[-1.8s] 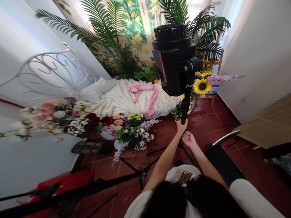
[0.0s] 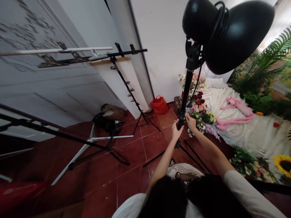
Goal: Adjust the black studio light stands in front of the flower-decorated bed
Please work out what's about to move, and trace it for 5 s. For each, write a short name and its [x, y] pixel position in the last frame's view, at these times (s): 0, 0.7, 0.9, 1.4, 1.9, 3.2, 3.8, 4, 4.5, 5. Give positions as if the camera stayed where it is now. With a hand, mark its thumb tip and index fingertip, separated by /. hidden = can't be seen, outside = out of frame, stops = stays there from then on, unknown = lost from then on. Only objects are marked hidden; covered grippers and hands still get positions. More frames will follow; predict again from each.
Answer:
black cylindrical LED studio light on stand: [271, 187] [271, 187] [271, 187] [271, 187] [271, 187] [271, 187] [271, 187] [271, 187] outside outside
black dome reflector lamp on stand: [187, 88] [187, 91] [187, 89] [192, 68] [190, 66] [195, 70] [190, 115] stops
right hand: [186, 116]/[186, 120] [177, 120]/[180, 118] [176, 115]/[180, 118] [178, 109]/[180, 108] [185, 118]/[186, 119] [187, 116]/[189, 116] [216, 147]/[217, 148] [240, 174]/[237, 173] [265, 202]/[262, 196] [265, 196]/[261, 197]

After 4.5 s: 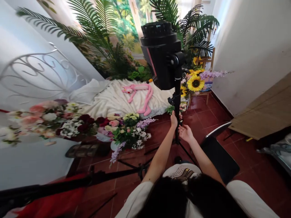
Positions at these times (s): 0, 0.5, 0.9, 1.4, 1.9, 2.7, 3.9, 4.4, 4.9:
black cylindrical LED studio light on stand: [177, 91] [178, 91] [178, 94] [175, 92] [174, 108] [175, 108] [160, 114] stops
black dome reflector lamp on stand: [59, 187] [59, 187] [59, 187] [59, 187] [59, 187] [59, 187] [59, 187] outside outside
right hand: [183, 126]/[180, 126] [181, 123]/[180, 126] [179, 123]/[180, 127] [171, 105]/[176, 98] [173, 115]/[177, 108] [181, 125]/[185, 124] [86, 167]/[99, 167] unknown

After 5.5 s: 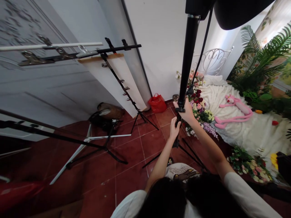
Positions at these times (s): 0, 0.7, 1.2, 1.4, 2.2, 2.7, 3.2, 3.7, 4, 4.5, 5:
black cylindrical LED studio light on stand: [283, 177] [283, 177] [283, 177] [283, 177] [283, 177] outside outside outside outside outside outside
black dome reflector lamp on stand: [186, 68] [183, 93] [183, 93] [183, 93] [183, 117] stops
left hand: [179, 121]/[179, 118] [181, 126]/[179, 121] [182, 125]/[180, 123] [182, 125]/[180, 123] [197, 146]/[196, 146] [263, 193]/[260, 189] [265, 194]/[258, 190] [260, 192]/[256, 190] stops
right hand: [173, 107]/[178, 97] [174, 119]/[176, 116] [182, 118]/[184, 116] [181, 118]/[183, 117] [209, 145]/[203, 147] [261, 205]/[250, 200] [264, 203]/[252, 200] [261, 202]/[250, 197] [264, 203]/[251, 199] [259, 202]/[264, 210] [258, 197]/[256, 201]

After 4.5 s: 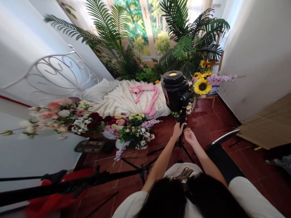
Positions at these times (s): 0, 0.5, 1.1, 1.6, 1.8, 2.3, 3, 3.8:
black cylindrical LED studio light on stand: [184, 111] [184, 110] [184, 110] [184, 105] [187, 89] [187, 90] stops
right hand: [187, 129]/[189, 129] [185, 127]/[186, 130] [184, 127]/[186, 126] [179, 118]/[180, 113] [179, 108]/[180, 103] [186, 125]/[189, 121] [185, 129]/[185, 134] [188, 127]/[184, 136]

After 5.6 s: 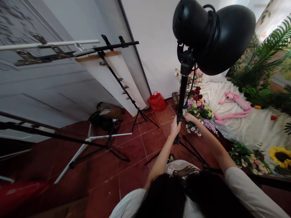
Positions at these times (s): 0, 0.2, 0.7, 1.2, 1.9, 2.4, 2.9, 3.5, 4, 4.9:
black cylindrical LED studio light on stand: [271, 180] [271, 180] [271, 180] [271, 180] [271, 180] [271, 180] [271, 180] [271, 180] outside outside
black dome reflector lamp on stand: [184, 88] [184, 87] [184, 85] [186, 77] [187, 68] [187, 71] [187, 74] [186, 113] stops
left hand: [181, 120]/[181, 118] [182, 121]/[181, 118] [181, 121]/[181, 118] [181, 122]/[179, 117] [181, 121]/[179, 117] [181, 121]/[180, 117] [181, 121]/[180, 117] [204, 143]/[204, 143] unknown
right hand: [180, 113]/[184, 118] [183, 114]/[184, 119] [179, 121]/[179, 115] [174, 111]/[177, 111] [176, 106]/[178, 101] [183, 115]/[183, 113] [181, 115]/[183, 115] [217, 148]/[213, 150] [256, 191]/[248, 187] [257, 194]/[263, 202]

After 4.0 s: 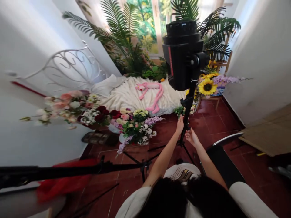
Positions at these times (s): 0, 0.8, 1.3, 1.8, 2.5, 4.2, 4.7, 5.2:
black cylindrical LED studio light on stand: [170, 126] [194, 89] [193, 90] [194, 90] [191, 99] [179, 115] stops
black dome reflector lamp on stand: [64, 171] [64, 171] [64, 171] [64, 171] [64, 171] [64, 171] [10, 165] outside
right hand: [190, 128]/[187, 131] [190, 129]/[194, 129] [189, 127]/[191, 130] [189, 118]/[194, 113] [183, 110]/[186, 102] [147, 137]/[150, 143] unknown

